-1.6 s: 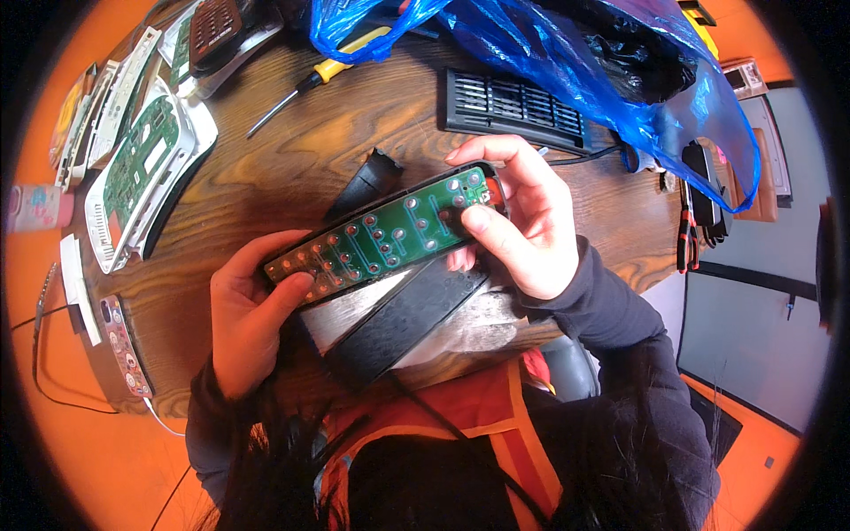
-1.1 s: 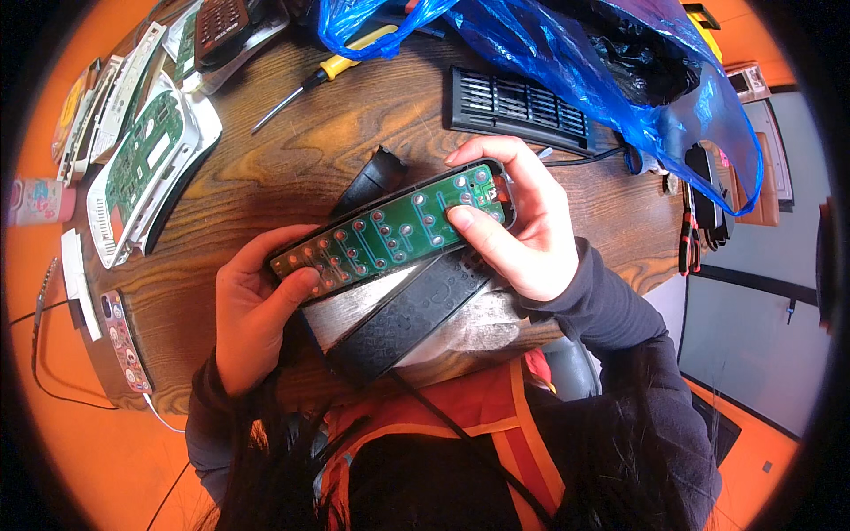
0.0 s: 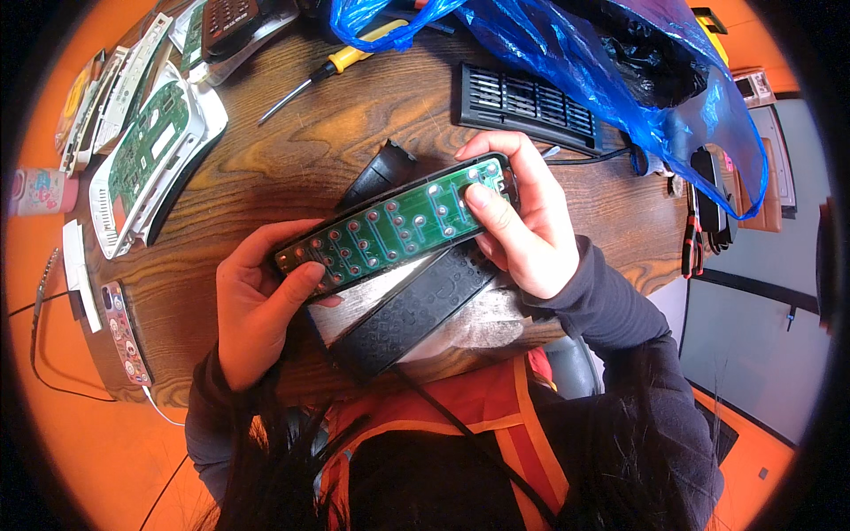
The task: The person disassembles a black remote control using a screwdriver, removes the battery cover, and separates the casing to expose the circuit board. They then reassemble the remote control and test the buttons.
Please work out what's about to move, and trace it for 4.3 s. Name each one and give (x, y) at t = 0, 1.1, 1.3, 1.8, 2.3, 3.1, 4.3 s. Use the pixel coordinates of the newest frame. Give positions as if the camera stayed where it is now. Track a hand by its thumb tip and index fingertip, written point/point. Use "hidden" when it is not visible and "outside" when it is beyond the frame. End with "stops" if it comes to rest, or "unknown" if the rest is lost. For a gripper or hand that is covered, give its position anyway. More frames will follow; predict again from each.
remote back casing with green circuit board: (396, 226) (396, 226) (396, 232) (398, 236) (401, 245) (285, 154) (303, 147)
left hand: (314, 267)/(316, 223) (320, 269)/(317, 221) (320, 273)/(315, 222) (330, 283)/(321, 239) (332, 283)/(324, 243) (312, 260)/(291, 166) (322, 259)/(298, 157)
right hand: (470, 197)/(460, 162) (476, 202)/(465, 154) (477, 202)/(465, 156) (475, 208)/(463, 161) (480, 213)/(468, 171) (469, 238)/(448, 230) (465, 248)/(446, 235)

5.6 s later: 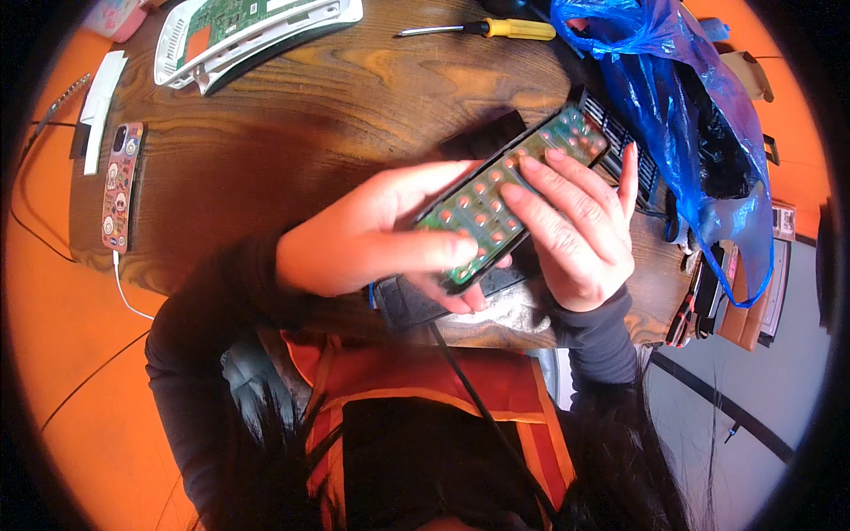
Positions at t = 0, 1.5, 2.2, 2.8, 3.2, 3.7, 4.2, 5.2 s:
remote back casing with green circuit board: (511, 196) (493, 178) (427, 83) (430, 113) (418, 105) stops
black remote front casing with keypad: (445, 297) (445, 297) (445, 297) (460, 280) (460, 283) (449, 274) (489, 210) (492, 216)
left hand: (466, 246)/(508, 189) (429, 177)/(435, 139) (368, 87)/(384, 81) (383, 120)/(379, 113) (358, 121)/(348, 93) (427, 251)/(462, 200) (447, 234)/(471, 242) (432, 242)/(437, 265)
right hand: (522, 226)/(505, 185) (565, 189)/(582, 145) (617, 189)/(617, 148) (500, 310)/(484, 250) (501, 310)/(482, 258) (503, 283)/(480, 256) (618, 204)/(636, 176) (561, 210)/(584, 173)

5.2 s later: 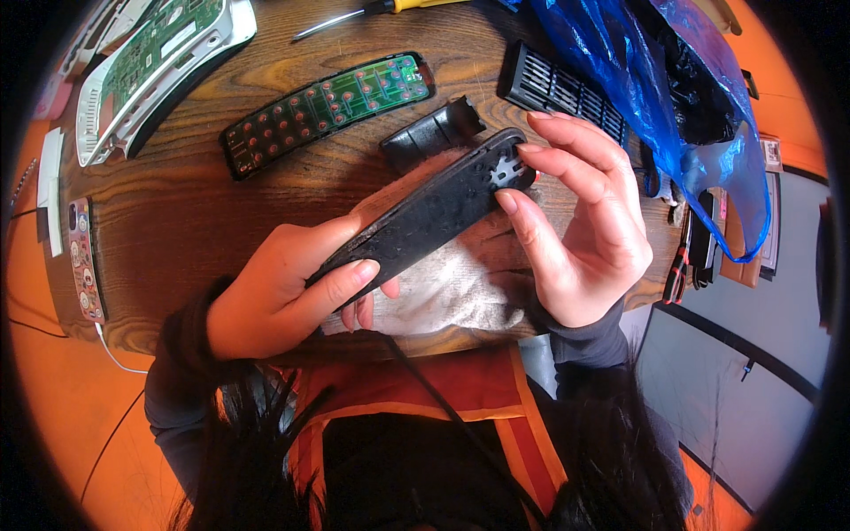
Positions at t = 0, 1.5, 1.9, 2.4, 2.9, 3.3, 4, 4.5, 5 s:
remote back casing with green circuit board: (327, 110) (327, 110) (327, 110) (327, 110) (327, 110) (327, 110) (334, 139) (296, 101) (333, 122)
black remote front casing with keypad: (428, 219) (377, 227) (371, 297) (370, 193) (408, 245) (421, 258) (449, 235) (571, 223) (486, 170)
left hand: (365, 263)/(382, 282) (326, 249)/(321, 234) (325, 315)/(328, 313) (337, 214)/(312, 208) (352, 232)/(348, 226) (371, 261)/(363, 210) (325, 148)/(298, 127) (291, 106)/(335, 65) (343, 174)/(351, 96)
right hand: (510, 195)/(527, 149) (486, 219)/(534, 184) (504, 250)/(533, 248) (493, 190)/(505, 123) (509, 336)/(581, 153) (500, 358)/(505, 163) (519, 300)/(486, 149) (677, 232)/(521, 105) (597, 112)/(442, 170)

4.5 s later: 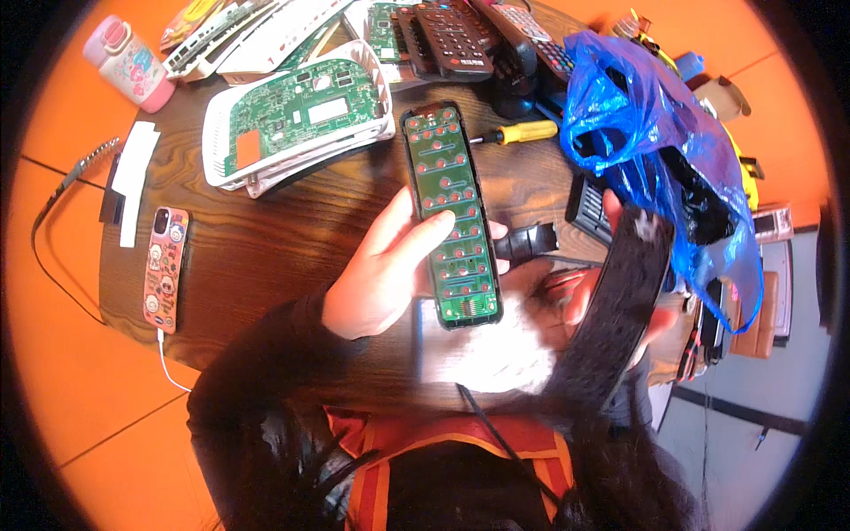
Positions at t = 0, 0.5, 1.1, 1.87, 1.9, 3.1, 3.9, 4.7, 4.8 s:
remote back casing with green circuit board: (452, 212) (473, 234) (465, 228) (478, 237) (477, 235) (507, 281) (498, 304) (522, 243) (522, 243)
black remote front casing with keypad: (615, 312) (573, 283) (579, 283) (575, 279) (575, 279) (524, 285) (511, 307) (522, 254) (522, 254)
left hand: (447, 215)/(470, 187) (472, 270)/(479, 213) (476, 309)/(476, 211) (473, 307)/(478, 214) (470, 289)/(477, 213) (489, 384)/(498, 244) (488, 349)/(506, 286) (479, 295)/(468, 213) (475, 292)/(465, 215)
right hand: (676, 314)/(583, 231) (632, 238)/(536, 276) (631, 230)/(553, 254) (621, 232)/(550, 243) (620, 231)/(550, 241) (497, 298)/(535, 264) (574, 249)/(559, 224) (624, 233)/(604, 215) (624, 235)/(605, 213)

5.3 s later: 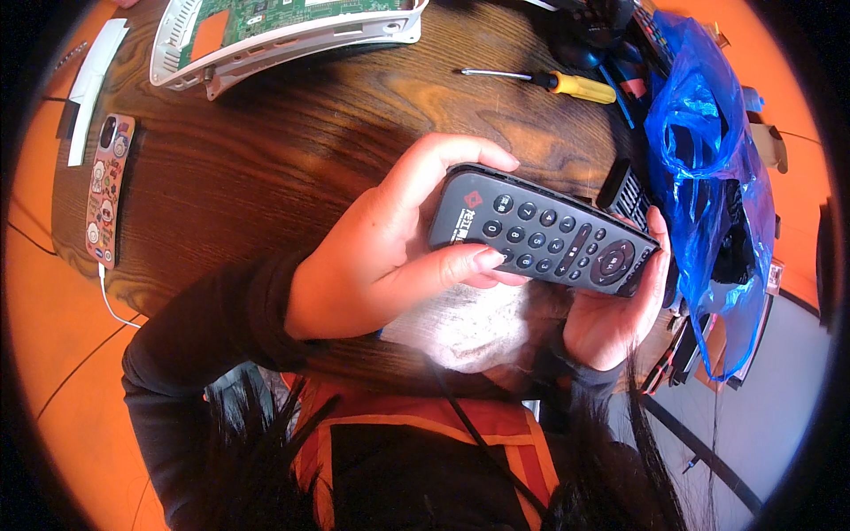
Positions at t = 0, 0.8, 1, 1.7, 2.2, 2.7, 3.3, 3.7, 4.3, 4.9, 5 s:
remote back casing with green circuit board: (547, 223) (525, 236) (520, 234) (521, 236) (522, 238) (515, 207) (550, 239) (543, 233) (566, 233) stops
black remote front casing with keypad: (550, 238) (525, 245) (520, 243) (521, 244) (522, 246) (514, 215) (541, 262) (535, 255) (556, 257) stops
left hand: (485, 259)/(500, 152) (486, 245)/(503, 181) (482, 241)/(499, 181) (493, 241)/(508, 191) (483, 238)/(504, 196) (446, 199)/(466, 142) (425, 234)/(439, 167) (399, 215)/(419, 146) (403, 218)/(417, 139) (397, 228)/(406, 156) (403, 226)/(411, 153)
right hand: (667, 257)/(653, 212) (505, 303)/(515, 253) (507, 284)/(505, 248) (509, 285)/(519, 239) (508, 287)/(516, 240) (550, 293)/(606, 228) (601, 282)/(618, 248) (601, 275)/(609, 241) (659, 293)/(646, 234) (650, 288)/(640, 239) (653, 292)/(642, 242)

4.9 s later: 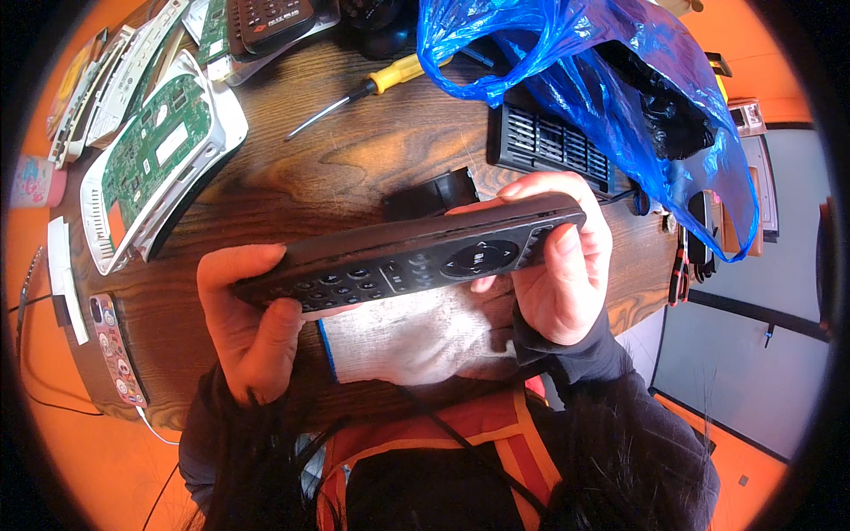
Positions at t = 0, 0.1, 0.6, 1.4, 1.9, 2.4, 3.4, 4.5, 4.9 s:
remote back casing with green circuit board: (412, 239) (410, 239) (373, 245) (369, 260) (367, 261) (367, 266) (385, 310) (412, 334) (387, 315)
black remote front casing with keypad: (414, 267) (413, 267) (382, 273) (377, 272) (374, 273) (373, 279) (392, 330) (417, 358) (392, 332)
left hand: (287, 300)/(263, 245) (284, 299)/(265, 240) (291, 288)/(290, 236) (326, 267)/(333, 231) (320, 264)/(331, 232) (327, 274)/(330, 243) (357, 342)/(355, 305) (390, 358)/(392, 330) (338, 319)/(335, 288)
right hand: (547, 231)/(509, 185) (551, 234)/(512, 187) (542, 218)/(494, 191) (430, 303)/(398, 269) (428, 287)/(398, 268) (418, 305)/(391, 276) (426, 333)/(428, 292) (423, 353)/(418, 324) (479, 320)/(467, 239)

